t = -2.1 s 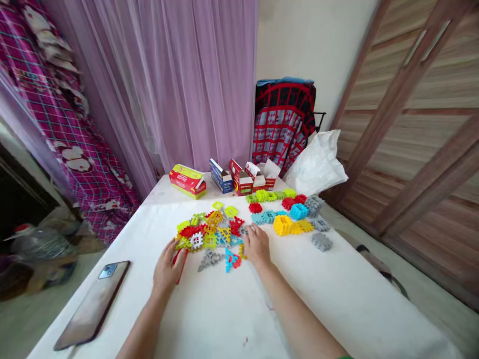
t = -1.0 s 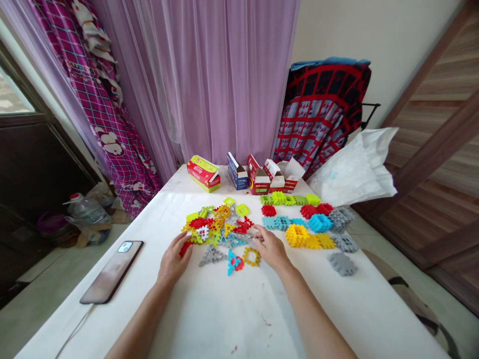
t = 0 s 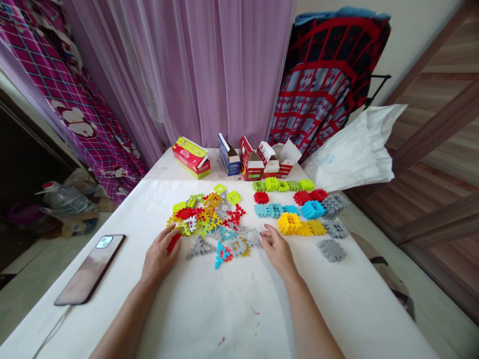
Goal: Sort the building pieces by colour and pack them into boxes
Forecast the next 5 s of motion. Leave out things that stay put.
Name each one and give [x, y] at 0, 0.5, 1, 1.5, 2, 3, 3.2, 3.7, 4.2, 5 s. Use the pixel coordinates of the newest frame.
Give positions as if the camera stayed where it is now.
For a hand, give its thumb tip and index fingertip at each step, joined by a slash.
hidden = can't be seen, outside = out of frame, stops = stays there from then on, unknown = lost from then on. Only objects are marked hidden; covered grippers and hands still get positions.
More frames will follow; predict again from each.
grey square frame piece: [253, 237] [254, 240] [255, 241] [265, 239] [267, 240] [266, 241] [263, 239] [265, 232] [264, 226] [264, 226]
right hand: [262, 237]/[262, 227] [261, 248]/[249, 232] [256, 250]/[252, 234] [264, 248]/[267, 238] [264, 247]/[272, 239] [271, 250]/[270, 233] [265, 246]/[268, 239] [267, 242]/[272, 232] [266, 233]/[272, 230] [261, 231]/[271, 230]

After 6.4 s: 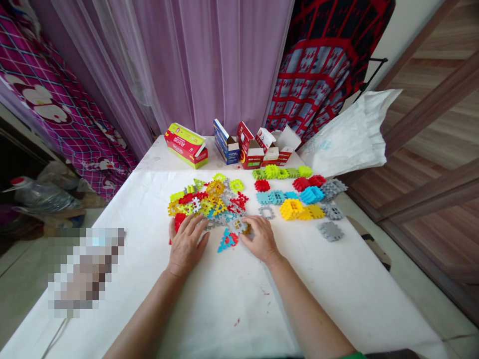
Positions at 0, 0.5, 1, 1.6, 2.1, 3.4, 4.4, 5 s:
grey square lattice piece: [238, 225] [238, 226] [236, 234] [260, 232] [343, 212] hidden hidden hidden
grey triangle piece: [212, 223] [200, 224] stops
left hand: [207, 232]/[209, 222] [234, 232]/[228, 226] [235, 229]/[233, 227] [244, 223]/[244, 221] [211, 223]/[213, 216] [208, 222]/[210, 215] [200, 221]/[204, 219] [200, 220]/[205, 218]
right hand: [244, 233]/[242, 223] [241, 234]/[243, 228] [245, 243]/[242, 222] [265, 241]/[268, 227] [341, 215]/[345, 216] [313, 215]/[308, 211] [217, 215]/[219, 207] [220, 187]/[219, 181]

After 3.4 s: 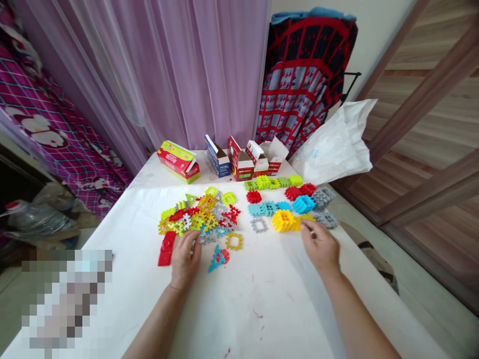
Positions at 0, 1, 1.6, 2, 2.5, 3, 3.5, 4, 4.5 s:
yellow square piece: hidden hidden [207, 197] [213, 243] [233, 245] [234, 235] [236, 233] [237, 230] [234, 232]
yellow square lattice piece: hidden hidden [203, 199] [214, 255] [217, 231] [215, 233] [218, 243] [227, 240] [228, 239]
left hand: [197, 240]/[200, 233] [190, 239]/[194, 237] [190, 238]/[194, 236] [207, 240]/[210, 232] [211, 224]/[212, 235] [208, 227]/[208, 230] [211, 228]/[219, 232] [223, 238]/[223, 229] [225, 239]/[225, 235]
right hand: [303, 227]/[299, 223] [209, 231]/[211, 223] [211, 202]/[210, 195] [216, 247]/[213, 241] [233, 244]/[231, 232] [238, 239]/[238, 231] [241, 235]/[240, 226] [243, 232]/[242, 226] [237, 238]/[240, 235]

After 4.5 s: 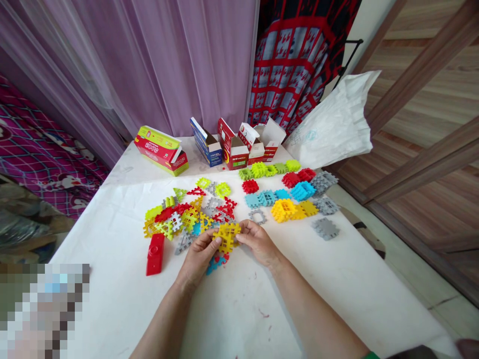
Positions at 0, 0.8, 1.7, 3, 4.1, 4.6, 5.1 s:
yellow square piece: [234, 232] [235, 228] [276, 234] [301, 234] [301, 234] [301, 234] hidden
yellow square lattice piece: [226, 237] [204, 229] [206, 231] [218, 240] [228, 239] [232, 242] [292, 237]
left hand: [223, 239]/[222, 233] [205, 228]/[201, 224] [208, 229]/[203, 221] [214, 235]/[209, 230] [229, 248]/[226, 245] [230, 251]/[230, 252] [226, 246]/[230, 245]
right hand: [236, 236]/[239, 231] [245, 230]/[243, 225] [275, 240]/[283, 234] [224, 252]/[222, 226] [235, 250]/[231, 231] [235, 253]/[232, 231] [290, 248]/[284, 230]

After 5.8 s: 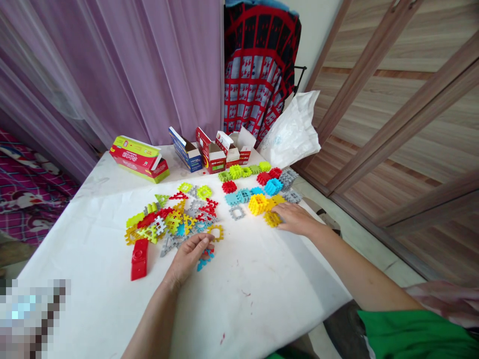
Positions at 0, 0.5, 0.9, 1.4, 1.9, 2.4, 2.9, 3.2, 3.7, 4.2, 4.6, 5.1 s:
yellow square lattice piece: hidden hidden hidden hidden hidden hidden hidden [179, 224] [187, 221] [176, 227] [187, 237] [201, 234]
red rectangular block: [139, 259] [139, 259] [139, 259] [139, 259] [139, 259] [139, 259] [127, 267] stops
lime green square lattice piece: hidden hidden hidden hidden hidden hidden hidden [183, 231] [195, 231] [198, 233] [200, 235] [205, 237]
left hand: [212, 238]/[213, 240] [211, 239]/[213, 240] [211, 238]/[213, 240] [212, 238]/[213, 239] [211, 239]/[213, 241] [158, 230]/[164, 233] [142, 240]/[147, 235] [149, 238]/[146, 228] [176, 243]/[179, 236] [169, 236]/[172, 235] [177, 235]/[181, 242] [197, 244]/[194, 248]
right hand: [279, 226]/[272, 214] [278, 226]/[272, 214] [272, 222]/[279, 214] [268, 224]/[279, 220] [273, 226]/[277, 221] [217, 232]/[214, 228] [170, 236]/[165, 218] [183, 237]/[180, 226] [193, 219]/[198, 214] [188, 225]/[182, 225] [196, 234]/[193, 240] [213, 248]/[203, 227]

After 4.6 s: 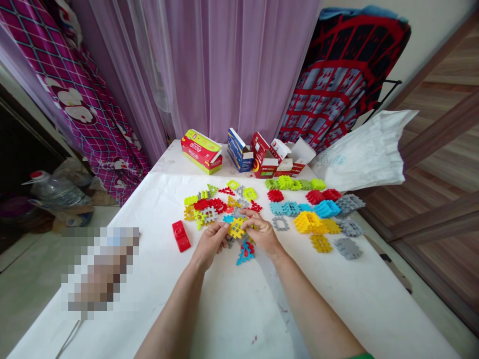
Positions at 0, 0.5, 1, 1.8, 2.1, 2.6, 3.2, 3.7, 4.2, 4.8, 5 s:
yellow square lattice piece: [237, 228] [249, 230] [323, 244] [318, 238] [320, 239] [324, 243] stops
grey square lattice piece: hidden hidden hidden hidden hidden hidden hidden hidden [244, 210] [272, 232] [273, 233]
lime green square lattice piece: [251, 230] [258, 234] [258, 234] [258, 234] [258, 234] [258, 234] [258, 234] [266, 238] [271, 240] hidden hidden
left hand: [230, 223]/[228, 231] [250, 237]/[241, 240] [237, 243]/[233, 236] [224, 241]/[221, 237] [225, 242]/[221, 239] [228, 247]/[228, 245] [250, 238]/[240, 226] [235, 221]/[223, 214] [240, 208]/[236, 209] [269, 230]/[261, 231] [272, 233]/[264, 233]
right hand: [244, 229]/[240, 233] [258, 247]/[251, 224] [328, 255]/[317, 234] [328, 250]/[317, 232] [331, 251]/[319, 231] [273, 247]/[266, 245] [267, 240]/[260, 238] [267, 240]/[260, 239] [270, 238]/[263, 236] [272, 241]/[275, 220] [272, 242]/[273, 222]

